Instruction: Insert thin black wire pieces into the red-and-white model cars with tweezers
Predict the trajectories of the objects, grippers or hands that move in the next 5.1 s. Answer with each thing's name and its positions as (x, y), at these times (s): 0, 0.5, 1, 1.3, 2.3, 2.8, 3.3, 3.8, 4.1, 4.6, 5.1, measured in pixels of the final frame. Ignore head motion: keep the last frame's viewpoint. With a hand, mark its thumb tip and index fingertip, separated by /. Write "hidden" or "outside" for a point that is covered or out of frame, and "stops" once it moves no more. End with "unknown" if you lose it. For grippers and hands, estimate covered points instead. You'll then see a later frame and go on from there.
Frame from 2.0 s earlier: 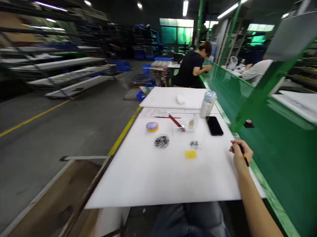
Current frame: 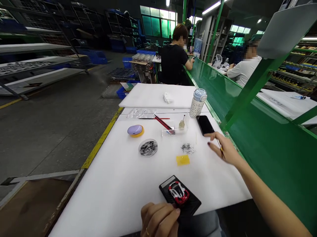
black tweezers with yellow band: (221, 149) (222, 134) (224, 134) (196, 124) (201, 164) (201, 164) (196, 140) (193, 123) (204, 134) (197, 131) (197, 131)
red-and-white model car on black base: (179, 196) (175, 192) (171, 189) (173, 190) (173, 195) (173, 194) (173, 195) (173, 194) (174, 195) (174, 197) (175, 198)
thin glue needle with black ball end: (184, 118) (184, 118) (184, 118) (184, 117) (183, 172) (184, 173) (183, 140) (182, 118) stops
right hand: (209, 146)/(213, 145) (215, 134)/(217, 130) (210, 124)/(211, 126) (185, 120)/(188, 122) (185, 156)/(191, 164) (186, 157)/(190, 164) unknown

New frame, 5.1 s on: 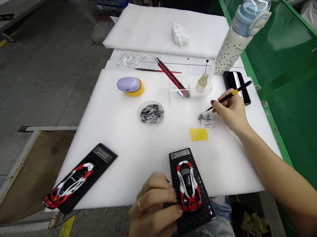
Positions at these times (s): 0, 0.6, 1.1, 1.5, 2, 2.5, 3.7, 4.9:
black tweezers with yellow band: (229, 96) (228, 97) (237, 111) (229, 122) (229, 122) (218, 160) (220, 165) (221, 165)
right hand: (211, 103)/(220, 100) (208, 100)/(219, 101) (219, 115)/(224, 115) (209, 126)/(215, 126) (211, 126)/(216, 126) (209, 163)/(216, 162) (206, 166)/(215, 169) (207, 167)/(215, 170)

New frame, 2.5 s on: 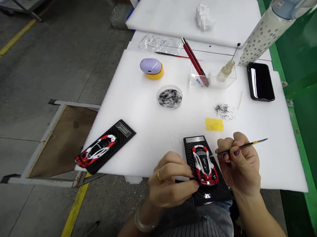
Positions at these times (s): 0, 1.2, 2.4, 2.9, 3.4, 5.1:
black tweezers with yellow band: (241, 147) (242, 151) (244, 152) (270, 155) (272, 185) hidden
red-and-white model car on black base: (206, 168) (205, 167) (205, 168) (208, 168) (223, 160) hidden
red-and-white model car on black base: (103, 148) (103, 148) (103, 148) (103, 148) (103, 148) (117, 148)
left hand: (194, 181)/(195, 188) (193, 182)/(197, 188) (190, 183)/(194, 190) (199, 183)/(203, 190) (233, 177)/(237, 190) (118, 163)/(105, 167)
right hand: (231, 147)/(236, 150) (227, 151)/(235, 155) (227, 152)/(235, 156) (257, 152)/(256, 154) (240, 174)/(248, 172) unknown

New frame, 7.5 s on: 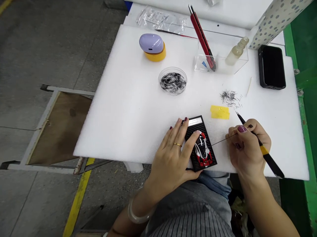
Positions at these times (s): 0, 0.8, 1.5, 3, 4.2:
black tweezers with yellow band: (260, 145) (286, 41) (253, 183) (290, 171) outside
red-and-white model car on black base: (201, 144) (204, 149) (202, 145) (203, 145) (203, 151)
thin glue needle with black ball end: (224, 140) (263, 27) (257, 32) stops
left hand: (201, 163)/(197, 133) (211, 179)/(193, 160) (206, 166)/(202, 161) (207, 165)/(201, 161) (205, 175)/(198, 167)
right hand: (235, 124)/(245, 137) (274, 3)/(280, 19) (228, 163)/(221, 159) (262, 155)/(260, 140) (278, 106)/(270, 111)

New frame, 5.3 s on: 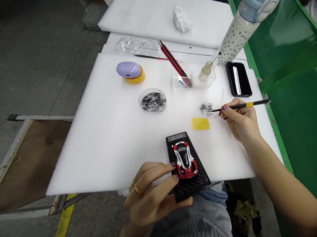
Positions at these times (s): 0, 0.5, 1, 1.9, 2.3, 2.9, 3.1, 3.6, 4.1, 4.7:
black tweezers with yellow band: (241, 106) (234, 118) (232, 117) (230, 136) (217, 144) (214, 143) stops
red-and-white model car on black base: (186, 164) (187, 165) (186, 165) (183, 164) (176, 164) (178, 161) stops
left hand: (188, 197)/(177, 178) (190, 200)/(177, 179) (190, 199)/(177, 179) (189, 204)/(176, 175) (188, 211)/(174, 176) stops
right hand: (222, 107)/(224, 109) (213, 120)/(216, 119) (210, 119)/(215, 120) (217, 137)/(223, 140) (203, 145)/(212, 150) (202, 145)/(208, 149) stops

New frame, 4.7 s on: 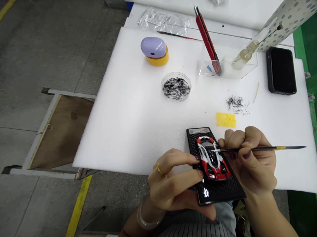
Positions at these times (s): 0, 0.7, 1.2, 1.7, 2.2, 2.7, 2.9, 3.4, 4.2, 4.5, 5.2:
black tweezers with yellow band: (262, 149) (262, 149) (275, 150) (314, 197) (283, 174) outside outside outside (263, 168) (269, 171) (285, 176)
red-and-white model car on black base: (214, 163) (214, 162) (216, 164) (236, 165) (261, 170) outside outside hidden hidden hidden hidden
left hand: (222, 224)/(201, 175) (222, 224)/(200, 175) (226, 223)/(204, 176) (254, 198)/(244, 186) (267, 200)/(248, 188) (220, 162)/(221, 170) (221, 165)/(221, 167) (219, 165)/(219, 164) (212, 163)/(208, 173) (217, 165)/(210, 174) (219, 167)/(212, 173)
right hand: (242, 149)/(247, 152) (242, 150)/(247, 154) (262, 151)/(264, 153) (274, 175)/(273, 171) (254, 162)/(262, 161) unknown

